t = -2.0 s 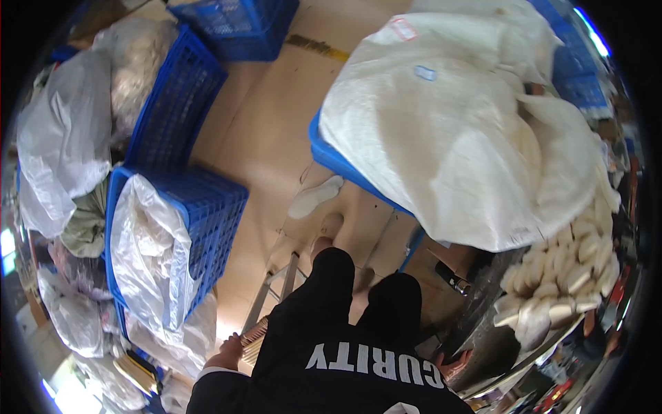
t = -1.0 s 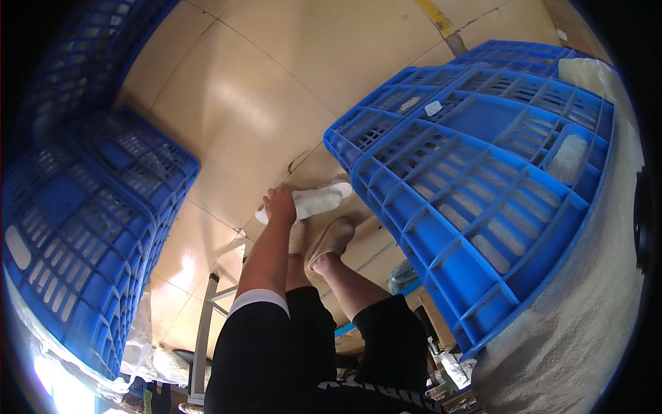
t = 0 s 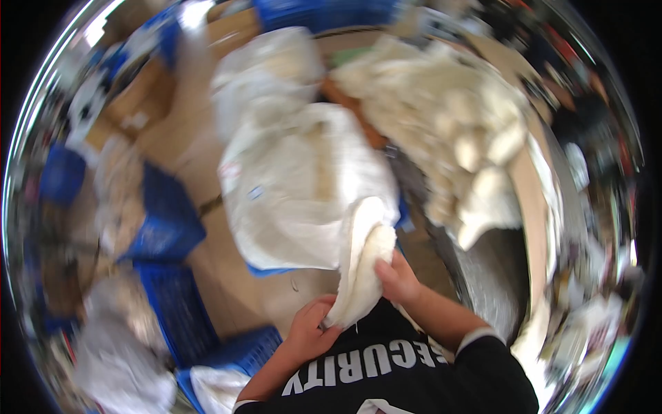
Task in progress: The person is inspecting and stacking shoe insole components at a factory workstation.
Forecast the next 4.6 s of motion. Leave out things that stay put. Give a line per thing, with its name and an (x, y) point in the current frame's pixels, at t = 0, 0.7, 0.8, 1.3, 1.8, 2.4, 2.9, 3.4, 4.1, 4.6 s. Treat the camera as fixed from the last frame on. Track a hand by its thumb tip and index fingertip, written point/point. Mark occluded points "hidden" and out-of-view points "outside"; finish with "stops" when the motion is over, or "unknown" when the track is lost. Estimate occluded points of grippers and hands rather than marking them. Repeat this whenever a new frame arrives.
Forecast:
white fleece insole: (357, 254) (511, 289) (509, 294) (539, 277) (551, 296) (531, 273) (520, 206) (516, 202) (539, 221) (539, 221)
white fleece insole: (368, 271) (521, 304) (517, 312) (546, 298) (559, 315) (578, 342) (551, 402) (571, 385) (509, 312) (498, 301)
left hand: (339, 328)/(336, 310) (508, 274)/(509, 274) (519, 290)/(520, 287) (558, 267)/(557, 267) (558, 281)/(557, 283) (561, 254)/(557, 258) (544, 184)/(540, 178) (532, 173)/(523, 164) (490, 295)/(491, 296) (477, 264)/(479, 265)
right hand: (381, 254)/(362, 236) (526, 327)/(529, 323) (533, 326)/(538, 319) (555, 337)/(560, 339) (554, 330)/(559, 332) (556, 362)/(560, 367) outside (562, 404)/(559, 408) (490, 323)/(492, 317) (495, 323)/(496, 325)

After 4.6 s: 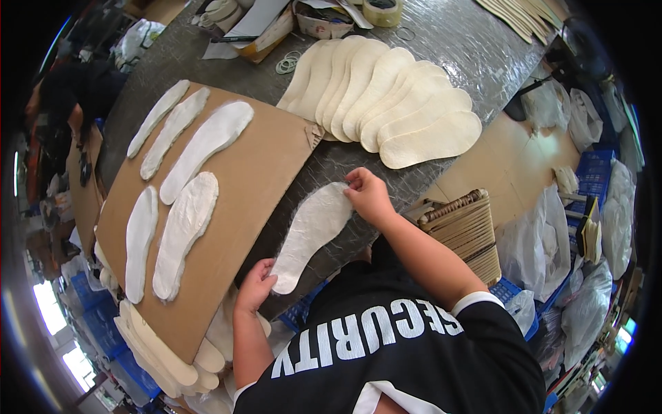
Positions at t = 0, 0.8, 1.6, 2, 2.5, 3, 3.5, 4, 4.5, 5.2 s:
white fleece insole: (310, 234) (329, 215) (324, 202) stops
cream felt insole: (430, 141) (430, 141) (445, 117) (444, 122) (474, 209) (357, 245) (329, 221) (320, 227) (321, 225) (324, 221)
left hand: (277, 278)/(278, 262) (305, 231)/(302, 228) (371, 148)/(379, 143) (375, 136)/(377, 140) (396, 140)/(379, 135) (345, 282)/(328, 234) (322, 258)/(303, 213) (318, 260)/(294, 216) unknown
right hand: (346, 190)/(348, 181) (438, 155)/(443, 158) (449, 128)/(455, 112) (443, 145)/(440, 124) (483, 189)/(476, 196) (411, 201)/(383, 204) (385, 209)/(375, 198) (382, 209)/(369, 192) stops

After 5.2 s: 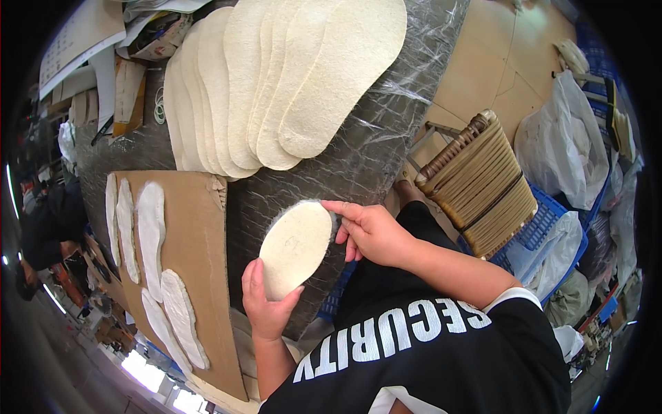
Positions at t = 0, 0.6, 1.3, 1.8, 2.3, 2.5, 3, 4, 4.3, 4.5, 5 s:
white fleece insole: (286, 216) (286, 216) (286, 216) (286, 216) (305, 239) (304, 237) (303, 235) hidden hidden hidden hidden
cream felt insole: (294, 249) (292, 245) (295, 242) (292, 254) (296, 261) (293, 263) (288, 260) (276, 275) (273, 281) (269, 285) (267, 284)
left hand: (298, 289)/(259, 261) (295, 286)/(260, 254) (299, 284)/(262, 254) (308, 290)/(269, 257) (282, 302)/(272, 290) (281, 299)/(272, 289) (272, 290)/(263, 283) (269, 284)/(265, 277) (267, 290)/(257, 283) (263, 295)/(254, 285) (261, 298)/(256, 287)
right hand: (344, 223)/(321, 206) (345, 224)/(320, 206) (342, 229)/(321, 204) (324, 275)/(271, 245) (341, 267)/(285, 241) (337, 269)/(278, 237) (330, 271)/(271, 235) (301, 285)/(255, 277) stops

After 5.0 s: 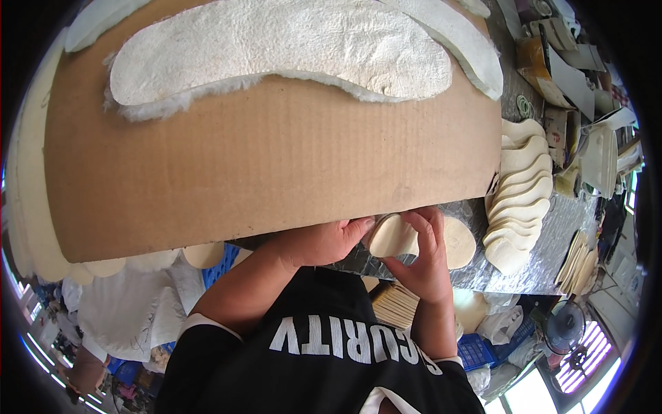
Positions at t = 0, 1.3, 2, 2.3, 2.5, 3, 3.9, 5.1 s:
white fleece insole: hidden (404, 236) (448, 267) (479, 278) (476, 260) (412, 309) (372, 307) (398, 296)
cream felt insole: (414, 238) (422, 248) (485, 327) (514, 338) (509, 321) (456, 334) (419, 324) (446, 314)
left hand: (374, 219)/(379, 203) (374, 256)/(370, 247) (437, 377)/(459, 315) (496, 378)/(506, 357) (512, 337)/(512, 333) (464, 327)/(494, 324) (407, 333)/(419, 326) (433, 300)/(462, 306)
right hand: (384, 256)/(401, 214) (379, 267)/(422, 234) (511, 322)/(510, 308) (520, 318)/(530, 301) (517, 299)/(521, 296) (497, 258)/(494, 246) (420, 329)/(421, 317) (439, 332)/(446, 314)

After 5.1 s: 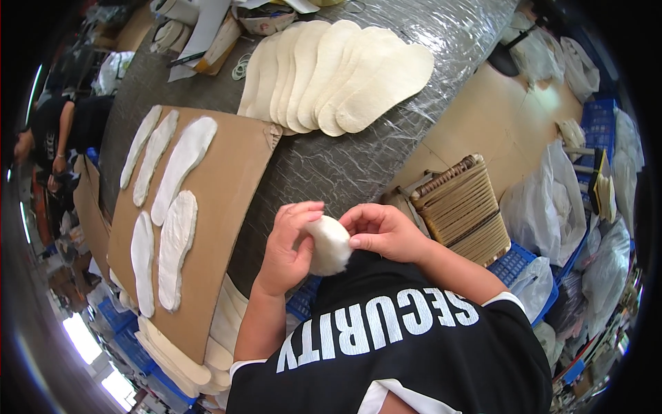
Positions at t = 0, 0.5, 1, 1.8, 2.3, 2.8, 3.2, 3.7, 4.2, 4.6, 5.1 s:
white fleece insole: (327, 250) (308, 241) (311, 233) (320, 241) (333, 228) (351, 215) (352, 214) (340, 229) (324, 231) (321, 232) (316, 241)
cream felt insole: (331, 230) (320, 219) (315, 204) (314, 230) (324, 209) (323, 195) (321, 201) (319, 209) (317, 217) (315, 222) (313, 233)
left hand: (312, 237)/(319, 217) (306, 214)/(309, 210) (292, 213)/(296, 201) (307, 241)/(304, 237) (313, 218)/(313, 215) (318, 203)/(314, 197) (319, 213)/(315, 211) (315, 225)/(311, 222) (309, 222)/(303, 221) (306, 226)/(299, 226) (320, 252)/(298, 230)
right hand: (348, 244)/(336, 228) (330, 244)/(315, 208) (321, 234)/(291, 176) (339, 242)/(313, 213) (329, 213)/(324, 204) (322, 192)/(326, 197) (320, 205)/(327, 206) (322, 215)/(327, 218) (334, 231)/(324, 226) (325, 247)/(327, 230) (334, 238)/(325, 229)

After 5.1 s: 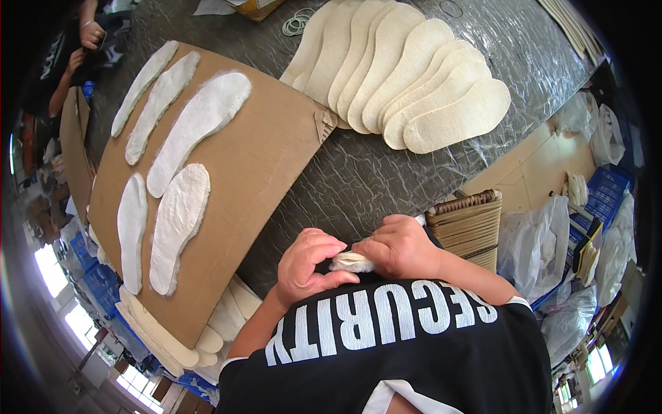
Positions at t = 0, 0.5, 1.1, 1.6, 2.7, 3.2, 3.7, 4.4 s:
white fleece insole: (355, 266) (362, 265) (367, 211) (379, 246) (355, 244) (356, 248) (357, 270) (372, 252)
cream felt insole: (353, 257) (357, 260) (374, 205) (384, 236) (363, 234) (358, 236) (355, 263) (366, 236)
left hand: (358, 280)/(342, 256) (355, 267)/(349, 255) (363, 205)/(364, 207) (369, 224)/(370, 228) (354, 232)/(360, 239) (345, 233)/(345, 222) (342, 267)/(353, 260) (355, 259)/(371, 255)
right hand: (371, 263)/(365, 254) (367, 257)/(358, 244) (373, 227)/(369, 194) (379, 224)/(372, 209) (362, 241)/(356, 217) (359, 253)/(351, 207) (357, 273)/(335, 230) (366, 258)/(349, 235)

